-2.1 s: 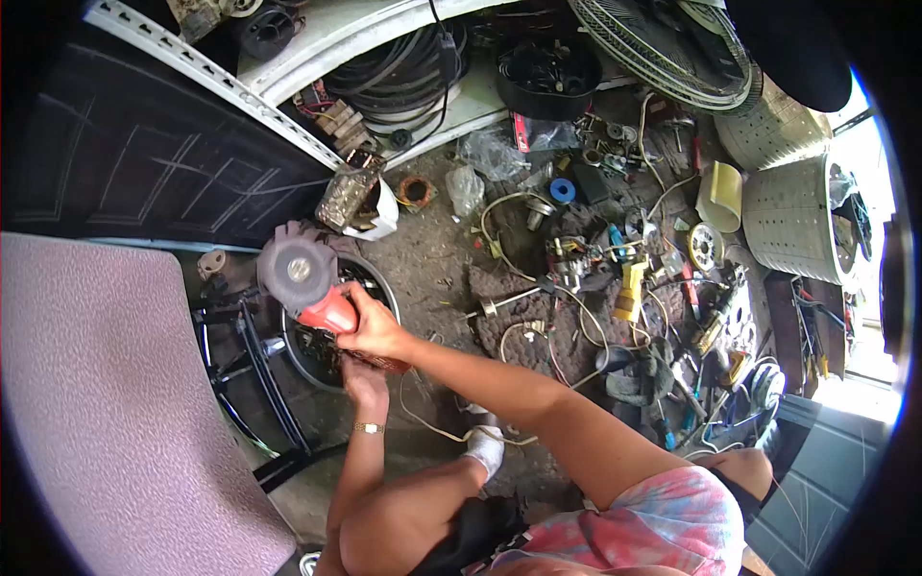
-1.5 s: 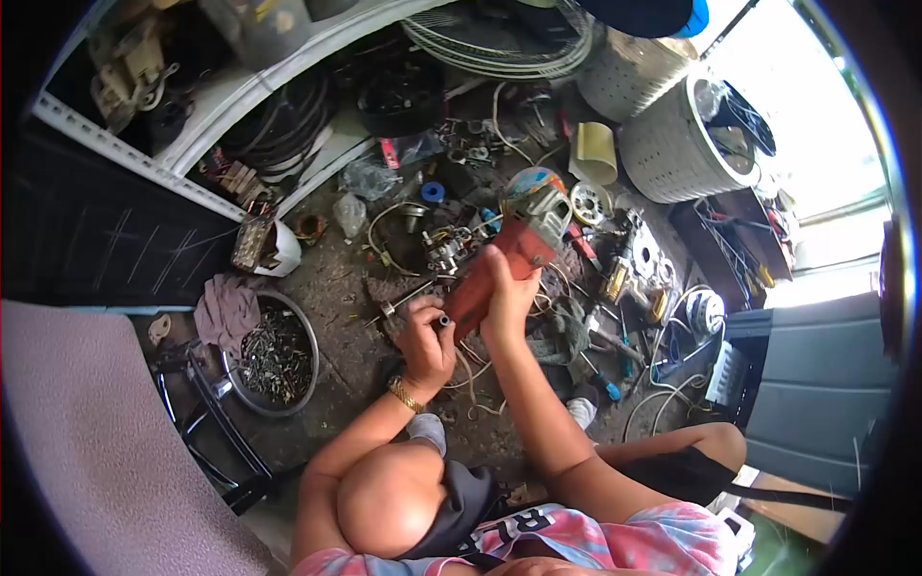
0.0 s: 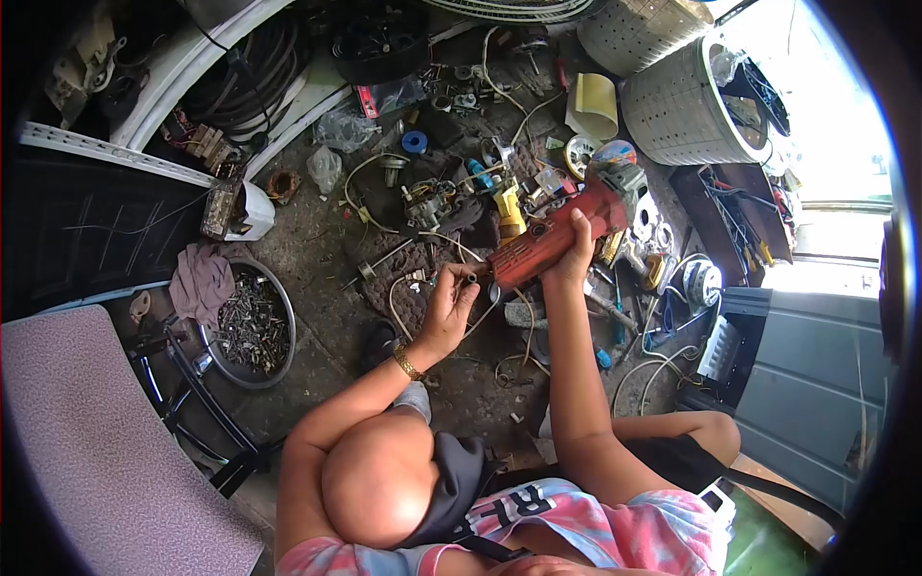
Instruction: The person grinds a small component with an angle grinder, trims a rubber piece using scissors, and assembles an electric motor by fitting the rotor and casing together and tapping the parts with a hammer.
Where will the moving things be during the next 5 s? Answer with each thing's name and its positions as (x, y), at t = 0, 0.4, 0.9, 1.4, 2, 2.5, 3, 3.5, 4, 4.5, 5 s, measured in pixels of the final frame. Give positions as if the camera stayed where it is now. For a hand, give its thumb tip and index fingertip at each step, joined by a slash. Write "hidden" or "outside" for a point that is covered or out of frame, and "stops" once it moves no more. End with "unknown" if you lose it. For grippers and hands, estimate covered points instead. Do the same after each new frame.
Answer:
red angle grinder: (562, 233) (560, 232) (575, 243) (572, 256) (562, 263) (527, 273) stops
small dark cylindrical bushing: (471, 279) (478, 281) (441, 255) (423, 256) (430, 228) (458, 212) (464, 217) stops
left hand: (478, 283)/(475, 276) (483, 286)/(478, 277) (445, 262)/(440, 254) (418, 265)/(425, 255) (420, 230)/(429, 221) (451, 209)/(455, 214) (458, 215)/(459, 219) (458, 217)/(459, 220) (459, 220)/(459, 224) stops
right hand: (574, 213)/(575, 203) (571, 206)/(574, 200) (557, 249)/(571, 236) (555, 265)/(568, 251) (543, 282)/(557, 261) (507, 305)/(519, 273) stops

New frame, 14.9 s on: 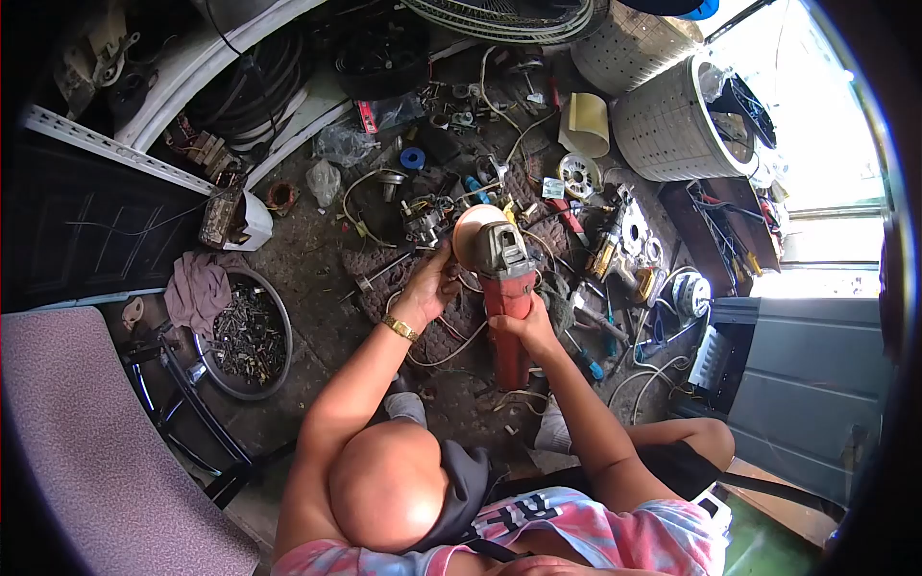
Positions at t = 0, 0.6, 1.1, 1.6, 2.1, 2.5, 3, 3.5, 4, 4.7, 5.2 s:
red angle grinder: (509, 291) (506, 291) (507, 292) (508, 293) (511, 293) (512, 292) (521, 287) (512, 290) (509, 291) (507, 291) (539, 279)
small dark cylindrical bushing: (451, 245) (448, 245) (448, 245) (449, 245) (450, 246) (450, 247) (445, 249) (451, 250) (452, 253) (448, 253) (447, 289)
left hand: (444, 240)/(452, 251) (443, 241)/(449, 250) (441, 239)/(447, 248) (442, 238)/(450, 244) (442, 240)/(446, 249) (441, 242)/(448, 248) (434, 240)/(442, 254) (444, 239)/(452, 250) (445, 241)/(453, 252) (441, 241)/(450, 253) (463, 301)/(460, 291)
right hand: (493, 322)/(500, 293) (491, 322)/(498, 293) (493, 323)/(500, 294) (493, 323)/(499, 297) (495, 324)/(502, 298) (495, 321)/(502, 295) (503, 317)/(510, 291) (496, 320)/(503, 291) (496, 323)/(502, 293) (492, 324)/(499, 294) (523, 305)/(531, 280)

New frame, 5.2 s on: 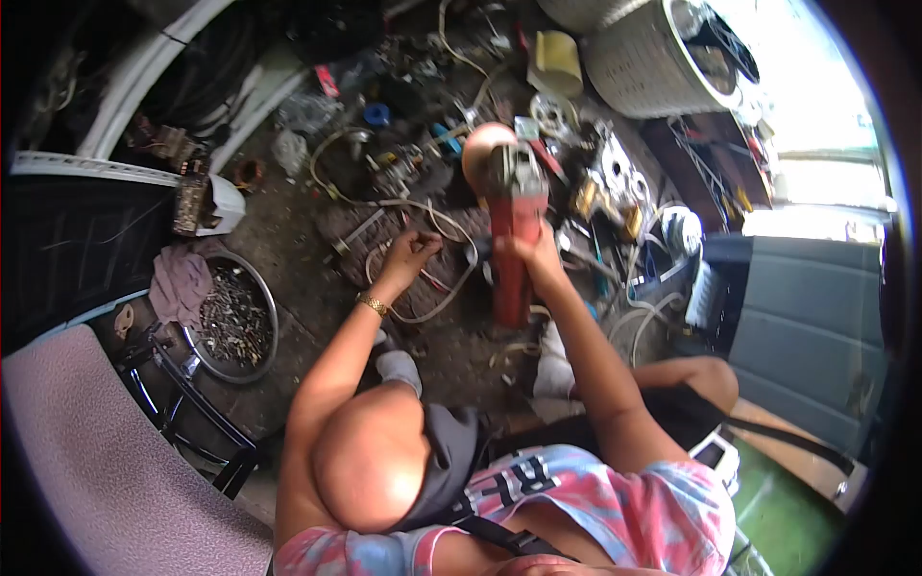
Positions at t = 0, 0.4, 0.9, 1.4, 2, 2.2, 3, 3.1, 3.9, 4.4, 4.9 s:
red angle grinder: (516, 219) (547, 203) (565, 212) (624, 189) (608, 263) (607, 294) (557, 241) (567, 246) (134, 357) (192, 333) (203, 322)
left hand: (441, 251)/(437, 241) (507, 309)/(499, 279) (535, 309)/(537, 254) (620, 260)/(595, 232) (622, 329)/(591, 287) (619, 359)/(586, 316) (599, 324)/(556, 262) (612, 332)/(565, 265) (197, 393)/(165, 377) (229, 350)/(204, 368) (244, 327)/(216, 348)
right hand: (501, 246)/(508, 221) (530, 211)/(535, 196) (538, 217)/(542, 199) (778, 358)/(766, 344) (575, 439)/(571, 444) (562, 440)/(564, 441) (584, 445)/(581, 454) (590, 450)/(588, 459) (510, 230)/(534, 252) (441, 294)/(438, 250) (489, 274)/(485, 246)

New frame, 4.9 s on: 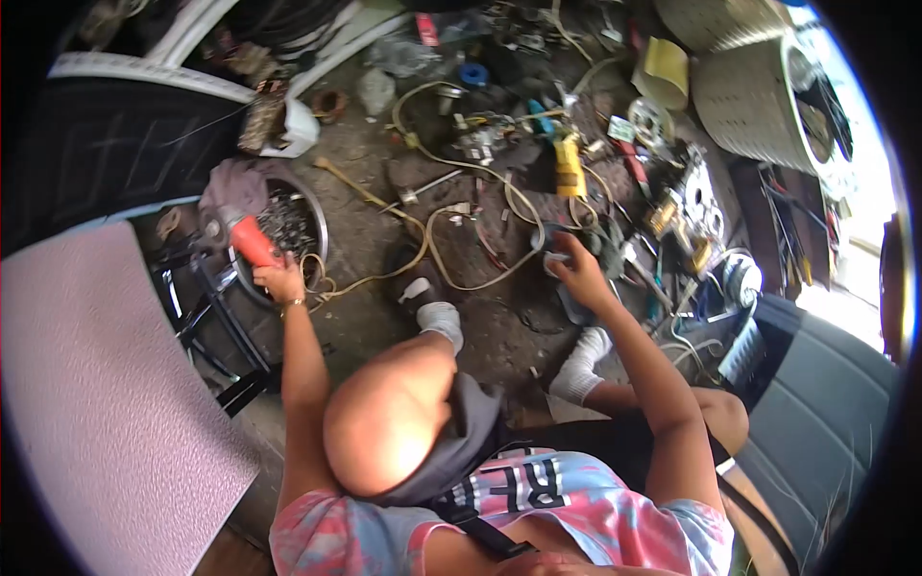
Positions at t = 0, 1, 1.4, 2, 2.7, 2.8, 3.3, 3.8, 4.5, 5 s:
small dark cylindrical bushing: hidden (485, 257) (484, 264) (487, 260) (481, 165) (499, 147) (685, 338) (624, 470) (598, 484) (603, 491)
blue-handled scissors: (700, 305) (700, 305) (700, 305) (700, 305) (700, 305) (700, 305) (727, 339) (659, 402) (680, 467) (683, 497)
left hand: (290, 253)/(256, 267) (480, 274)/(479, 241) (481, 271)/(483, 261) (490, 264)/(493, 269) (486, 170)/(484, 184) (505, 149)/(502, 165) (689, 360)/(683, 341) (626, 484)/(639, 461) (597, 502)/(596, 480) (599, 506)/(607, 480)
right hand: (551, 265)/(555, 236) (491, 264)/(487, 253) (488, 273)/(489, 251) (520, 291)/(529, 294) (706, 296)/(721, 288) (713, 294)/(725, 287) (738, 344)/(729, 352) (661, 455)/(674, 413) (665, 496)/(687, 460) (695, 506)/(690, 492)

